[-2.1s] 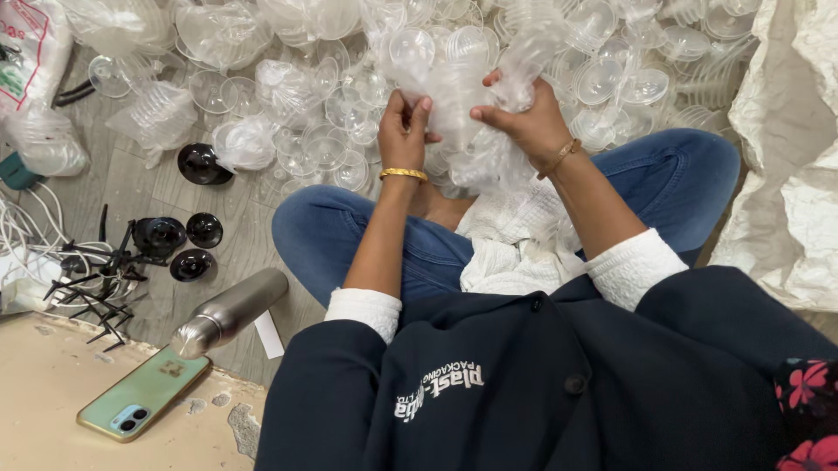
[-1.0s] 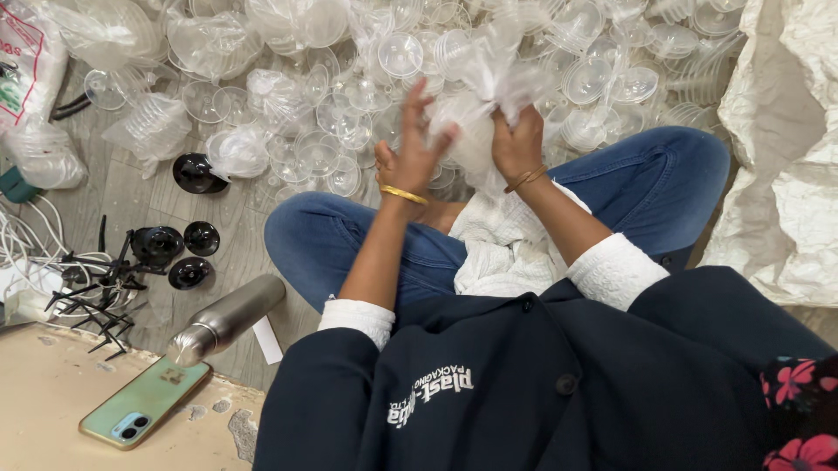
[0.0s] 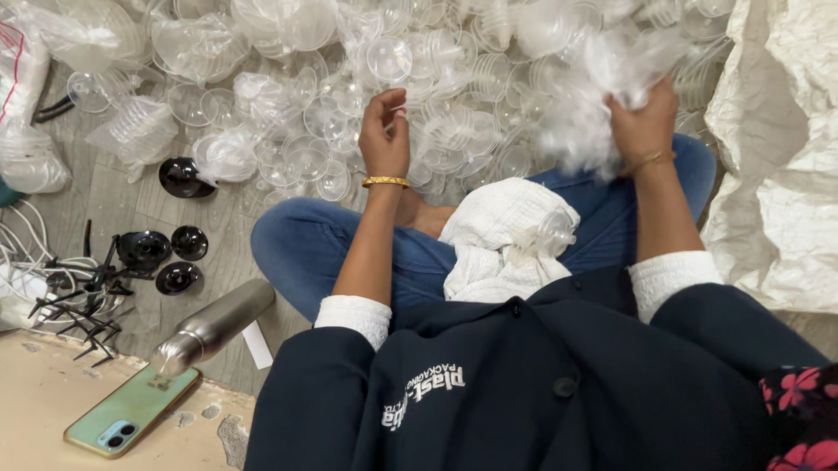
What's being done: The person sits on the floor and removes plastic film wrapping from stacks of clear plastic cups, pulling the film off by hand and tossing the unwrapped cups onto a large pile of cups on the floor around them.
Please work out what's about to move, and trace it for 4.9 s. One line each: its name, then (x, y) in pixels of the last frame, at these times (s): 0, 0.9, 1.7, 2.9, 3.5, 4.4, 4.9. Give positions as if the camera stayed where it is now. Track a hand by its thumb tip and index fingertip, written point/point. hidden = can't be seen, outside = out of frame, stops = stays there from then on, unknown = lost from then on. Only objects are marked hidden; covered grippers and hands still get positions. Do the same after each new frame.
crumpled clear plastic film: (605, 92) (594, 166) (516, 156) (490, 92) (490, 133) (518, 144) (496, 129)
film-wrapped stack of clear cups: (288, 20) outside (382, 112) (446, 148) (448, 145) (459, 111) hidden
left hand: (398, 112)/(397, 91) (322, 23)/outside (349, 88)/(349, 87) (445, 149)/(442, 107) (447, 138)/(427, 98) (415, 90)/(410, 90) (421, 78)/(428, 67)
right hand: (607, 97)/(632, 69) (529, 190)/(547, 180) (432, 146)/(440, 95) (475, 100)/(483, 84) (466, 118)/(464, 109) (508, 117)/(493, 82) (497, 122)/(493, 74)

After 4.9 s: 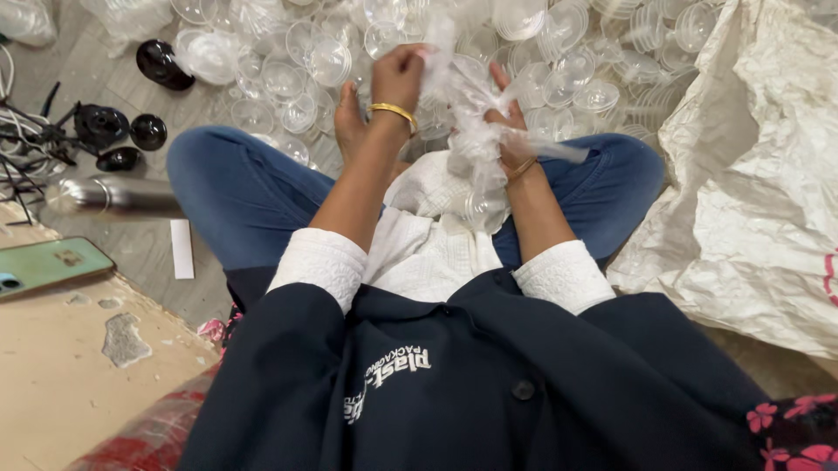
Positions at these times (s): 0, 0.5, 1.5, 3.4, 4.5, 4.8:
crumpled clear plastic film: (479, 120) (573, 117) (530, 166) (506, 159) (475, 137) (473, 119)
film-wrapped stack of clear cups: hidden hidden hidden outside (438, 116) (440, 110)
left hand: (422, 55)/(432, 47) (478, 188)/(482, 165) (287, 204)/(288, 210) outside (452, 147)/(446, 92) (449, 133)/(446, 94)
right hand: (479, 108)/(487, 65) (604, 81)/(596, 65) (468, 193)/(461, 186) (517, 164)/(525, 154) (463, 123)/(467, 117) (466, 120)/(480, 112)

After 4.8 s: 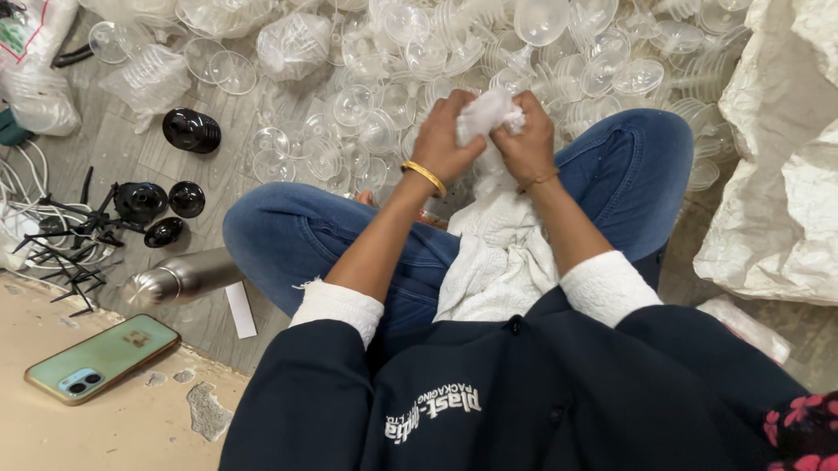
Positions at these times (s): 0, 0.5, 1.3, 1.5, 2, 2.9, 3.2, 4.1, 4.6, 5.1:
crumpled clear plastic film: (500, 120) (519, 128) (499, 112) (549, 96) (609, 76) (481, 128) (444, 152) (537, 117) (514, 116) (514, 112)
film-wrapped stack of clear cups: hidden hidden hidden hidden hidden (389, 27) (397, 100) (465, 113) (462, 141) (460, 147)
left hand: (479, 139)/(469, 101) (440, 105)/(459, 79) (474, 90)/(484, 69) (422, 62)/(429, 36) (314, 102)/(280, 136) (396, 61)/(353, 35) (426, 122)/(376, 76) (456, 90)/(466, 93) (469, 103)/(467, 63) (454, 100)/(469, 81)
right hand: (493, 123)/(506, 111) (523, 108)/(521, 90) (491, 111)/(500, 77) (545, 64)/(553, 47) (612, 83)/(627, 40) (473, 128)/(466, 92) (444, 132)/(442, 107) (544, 92)/(533, 78) (500, 100)/(506, 87) (501, 105)/(501, 85)

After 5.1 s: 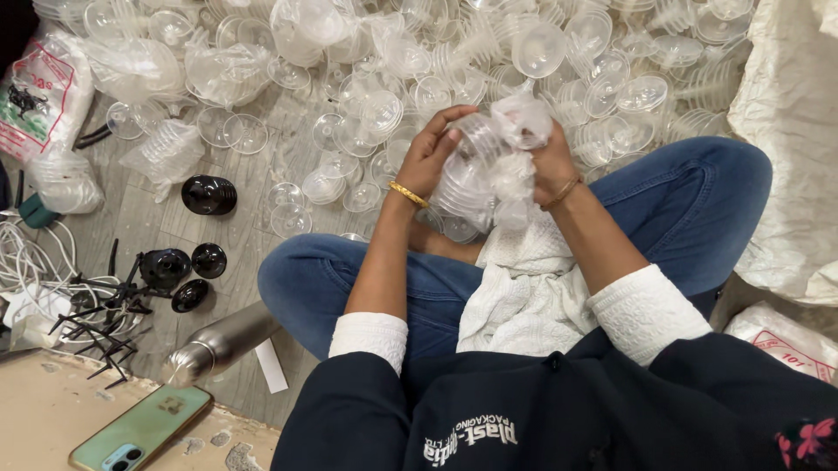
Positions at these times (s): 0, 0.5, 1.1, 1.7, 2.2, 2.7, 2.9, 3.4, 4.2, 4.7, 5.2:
crumpled clear plastic film: (520, 137) (533, 117) (496, 164) (504, 131) (547, 100) (456, 141) (461, 166) hidden hidden hidden hidden
film-wrapped stack of clear cups: (469, 177) (489, 166) (455, 175) (470, 114) (448, 181) (472, 225) stops
left hand: (459, 134)/(472, 113) (470, 137)/(479, 133) (448, 116)/(449, 118) (464, 125)/(449, 80) (437, 134)/(470, 112) (471, 144)/(467, 123) (465, 156)/(449, 100) (699, 156)/(723, 130) (823, 238)/(815, 186) (761, 294)/(782, 271) (463, 149)/(468, 131)
right hand: (506, 133)/(504, 113) (534, 119)/(534, 105) (480, 168)/(479, 157) (495, 100)/(491, 92) (558, 67)/(565, 63) (478, 153)/(467, 115) (474, 190)/(458, 151) outside outside outside (585, 84)/(579, 52)

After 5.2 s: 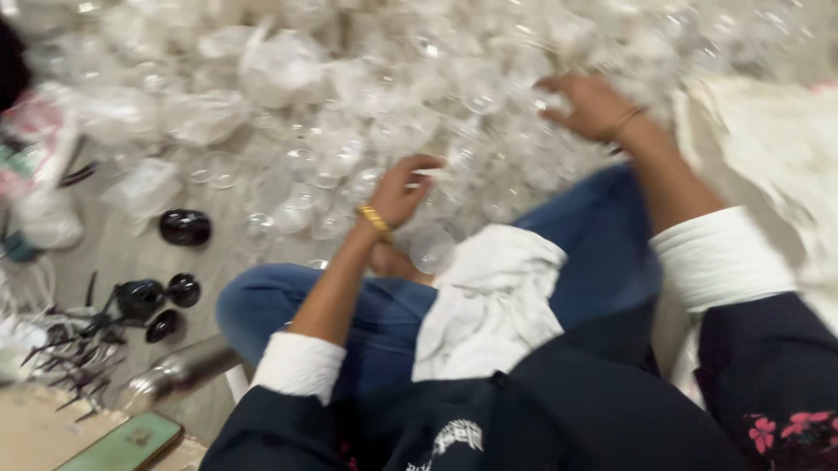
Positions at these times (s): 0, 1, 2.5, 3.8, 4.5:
film-wrapped stack of clear cups: hidden (368, 102) (448, 176) (455, 163) (484, 151)
crumpled clear plastic film: hidden (387, 100) (462, 145) (456, 144) (472, 128)
left hand: (430, 178)/(434, 161) (362, 116)/(329, 88) (430, 177)/(435, 139) (421, 149)/(431, 139) (398, 130)/(401, 126)
right hand: (538, 117)/(531, 88) (396, 101)/(401, 101) (480, 104)/(473, 99) (474, 144)/(474, 137) (516, 107)/(511, 113)

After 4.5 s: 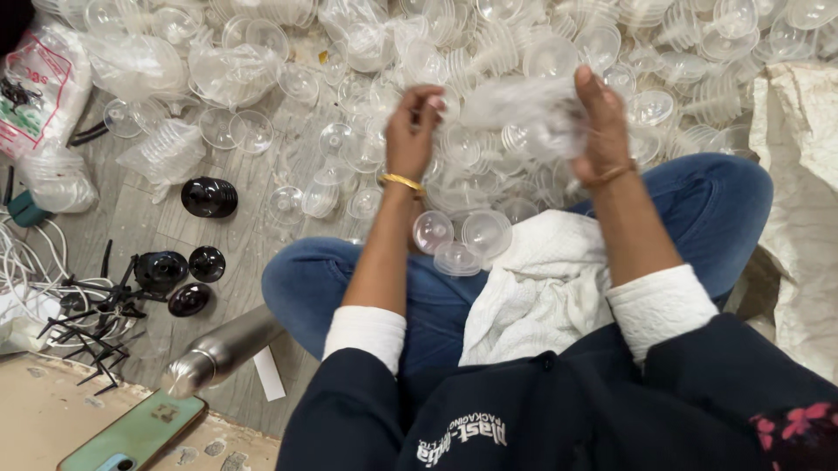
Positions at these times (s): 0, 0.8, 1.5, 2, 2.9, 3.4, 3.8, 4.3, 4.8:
film-wrapped stack of clear cups: (359, 33) (357, 23) (466, 159) (479, 117) (492, 136) (509, 157) (508, 142) (502, 135) (509, 123)
crumpled clear plastic film: (524, 105) (538, 117) (503, 170) (511, 130) (539, 117) (542, 109) (554, 112) (559, 102) (583, 95)
left hand: (437, 102)/(440, 97) (386, 69)/(386, 36) (424, 137)/(435, 126) (485, 145)/(446, 92) (485, 143)/(448, 84) (489, 154)/(494, 131) (473, 127)/(473, 107) (477, 133)/(476, 111) (445, 112)/(421, 68)
right hand: (577, 84)/(569, 90) (536, 123)/(526, 103) (496, 168)/(477, 122) (504, 126)/(512, 98) (526, 117)/(519, 108) (538, 121)/(522, 108) (537, 120)/(528, 102) (531, 102)/(523, 93) (552, 86)/(537, 88)

